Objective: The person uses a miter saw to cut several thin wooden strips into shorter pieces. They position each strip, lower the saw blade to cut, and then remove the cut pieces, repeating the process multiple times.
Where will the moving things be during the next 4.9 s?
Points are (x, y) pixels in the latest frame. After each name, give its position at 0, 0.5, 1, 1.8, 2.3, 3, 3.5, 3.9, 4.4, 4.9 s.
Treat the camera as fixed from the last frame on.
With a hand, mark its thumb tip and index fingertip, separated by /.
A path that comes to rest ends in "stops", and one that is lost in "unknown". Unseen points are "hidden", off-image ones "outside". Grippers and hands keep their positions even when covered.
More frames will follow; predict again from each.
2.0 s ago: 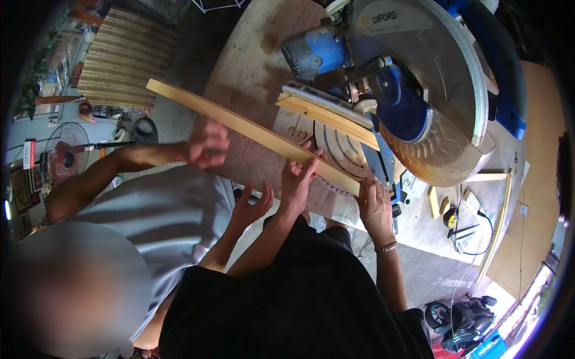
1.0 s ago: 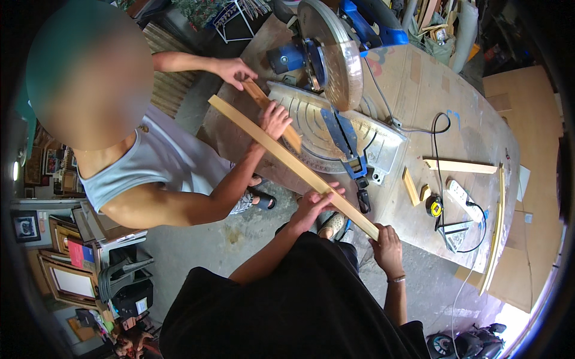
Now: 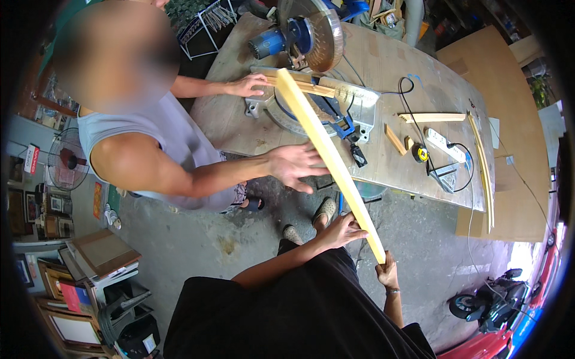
long yellow wooden strip: (337, 169) (340, 166) (333, 132) (361, 142) (294, 135) (396, 126) (371, 145) (307, 125) (277, 106) (243, 100)
blue and silver miter saw: (310, 72) (310, 72) (310, 72) (310, 72) (310, 72) (310, 72) (310, 72) (310, 72) (311, 61) (311, 60)
left hand: (366, 234)/(365, 222) (379, 198)/(375, 192) (326, 125)/(323, 123) (304, 117)/(308, 118) (306, 105)/(290, 96) (376, 149)/(368, 137) (384, 158)/(386, 143) (336, 137)/(334, 127) (301, 118)/(301, 108) (245, 112)/(259, 98)
right hand: (378, 265)/(381, 258) (399, 226)/(410, 222) (389, 165)/(399, 159) (408, 175)/(418, 173) (351, 181)/(357, 170) (378, 154)/(379, 150) (352, 160)/(348, 153) (346, 164)/(355, 155) (357, 148)/(353, 160) (354, 152)/(352, 160)

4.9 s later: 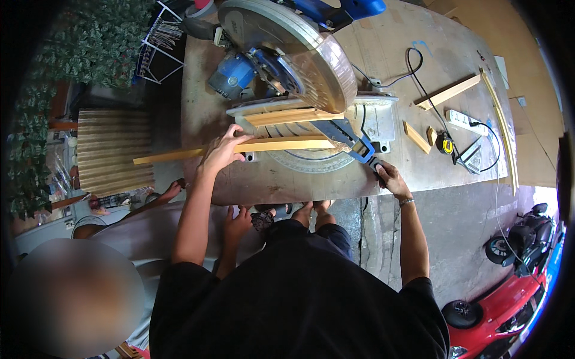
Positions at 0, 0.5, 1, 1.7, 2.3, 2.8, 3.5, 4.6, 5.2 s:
long yellow wooden strip: (235, 147) (239, 150) (240, 150) (238, 144) (237, 147) (235, 140) (218, 128) (197, 136) (197, 133)
short grooved wooden piece: (293, 116) (293, 116) (293, 116) (293, 116) (293, 116) (293, 116) (290, 124) (275, 146) (271, 138)
blue and silver miter saw: (301, 83) (316, 85) (332, 86) (338, 88) (334, 87) (316, 86) stops
left hand: (243, 159)/(252, 138) (246, 158)/(255, 138) (248, 160)/(256, 137) (247, 155)/(253, 135) (248, 155)/(254, 134) (243, 147)/(245, 129) (230, 134)/(230, 120) (200, 144)/(200, 131) (197, 141)/(197, 129)
right hand: (377, 166)/(375, 174) (348, 190)/(346, 196) (281, 187)/(283, 186) (251, 175)/(257, 174) (250, 176)/(257, 176) (341, 141)/(355, 132) (312, 128)/(323, 114) (259, 156)/(257, 153) (246, 143)/(260, 151)

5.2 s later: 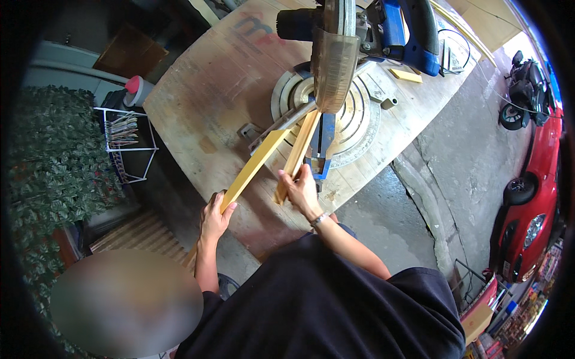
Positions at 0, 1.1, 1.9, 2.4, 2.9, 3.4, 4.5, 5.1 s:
long yellow wooden strip: (230, 196) (254, 175) (253, 176) (256, 162) (257, 162) (254, 166) (258, 173) (261, 170)
short grooved wooden piece: (298, 155) (304, 140) (299, 139) (304, 129) (308, 126) (312, 125) (309, 124) (307, 123)
blue and silver miter saw: (334, 81) (334, 81) (334, 81) (334, 81) (334, 81) (332, 81) (342, 103) (347, 107)
left hand: (236, 202)/(227, 192) (265, 178)/(257, 159) (269, 167)/(272, 142) (284, 152)/(293, 125) (285, 151)/(295, 124) (293, 147)/(300, 121) (297, 138)/(308, 117) (295, 139)/(304, 119)
right hand: (281, 174)/(296, 173) (327, 125)/(326, 107) (325, 120)/(326, 102) (326, 118)/(329, 100) (361, 106)/(364, 100) outside (477, 77)/(474, 75) (474, 75)/(469, 78)

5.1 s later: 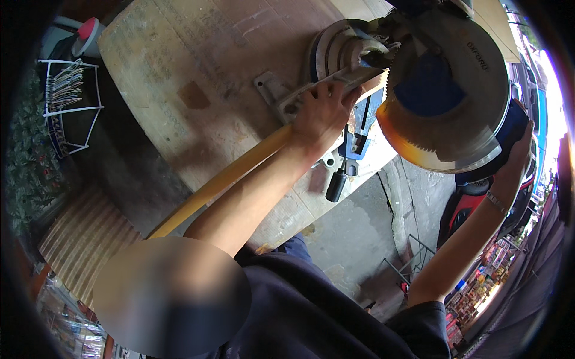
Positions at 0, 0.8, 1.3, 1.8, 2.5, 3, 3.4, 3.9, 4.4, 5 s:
long yellow wooden strip: (280, 139) (267, 146) (271, 142) (266, 144) (262, 147) stops
blue and silver miter saw: (413, 90) (409, 79) (409, 88) (403, 87) (402, 86) (397, 88) (394, 90) (395, 89) (394, 92) (393, 94)
left hand: (337, 106)/(358, 85) (347, 105)/(358, 84) (341, 105)/(360, 84) (341, 105)/(361, 83) (346, 104)/(360, 84) stops
right hand: (530, 125)/(516, 117) (530, 119)/(522, 113) (525, 128)/(511, 152) (520, 134)/(505, 156) (510, 146)/(507, 144) (509, 150)/(499, 146) (507, 152)/(499, 147) (500, 154)/(502, 148) (502, 159)/(496, 143) (508, 163)/(495, 136)

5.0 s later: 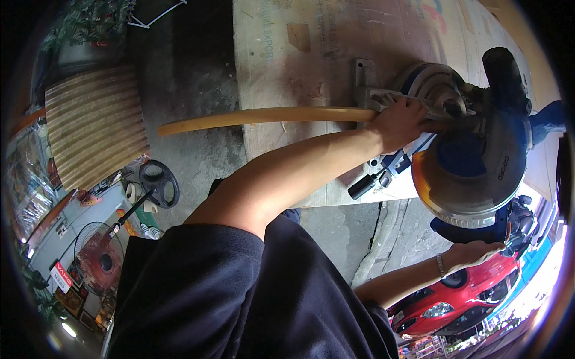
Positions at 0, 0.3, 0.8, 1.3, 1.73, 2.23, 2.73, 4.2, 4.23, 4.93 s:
long yellow wooden strip: (321, 113) (320, 113) (320, 113) (320, 113) (320, 113) (320, 112) (319, 112) (313, 111) (313, 111) (337, 105)
blue and silver miter saw: (454, 142) (453, 142) (453, 142) (452, 143) (452, 142) (452, 140) (452, 141) (456, 129) (464, 129) (472, 126)
left hand: (414, 129)/(432, 123) (417, 129)/(435, 122) (415, 130)/(431, 121) (414, 130)/(437, 124) (414, 130)/(434, 123) (412, 128)/(434, 121) (414, 134)/(435, 121) (403, 131)/(433, 124) (403, 127)/(433, 121) (396, 121)/(427, 114)
right hand: (504, 252)/(504, 228) (505, 252)/(504, 227) (501, 250)/(502, 230) (498, 252)/(500, 230) (500, 253)/(503, 225) (500, 251)/(501, 223) (498, 252)/(501, 224) (515, 223)/(515, 209) (528, 208)/(525, 199) (446, 203)/(446, 196)

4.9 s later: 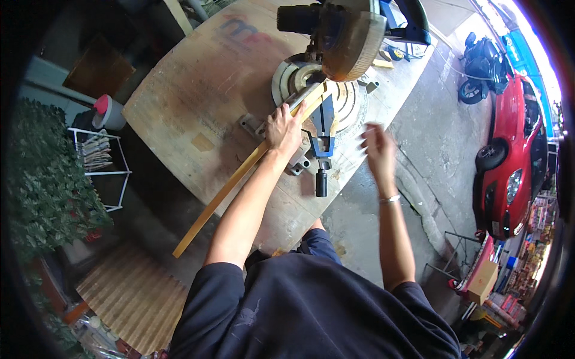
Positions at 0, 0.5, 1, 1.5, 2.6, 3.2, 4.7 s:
long yellow wooden strip: (254, 157) (248, 158) (251, 157) (250, 157) (245, 212) (298, 260) (399, 147)
short grooved wooden piece: (311, 109) (312, 103) (313, 104) (307, 111) (298, 117) stops
left hand: (296, 126)/(303, 100) (286, 123)/(297, 101) (282, 125)/(287, 110) (226, 189)/(217, 180) (215, 253)/(206, 243) (235, 251)/(240, 256) (392, 162)/(396, 141)
right hand: (369, 128)/(366, 124) (293, 125)/(299, 115) (295, 128)/(298, 107) (298, 130)/(297, 109) (354, 150)/(341, 138) (430, 256)/(419, 258) unknown

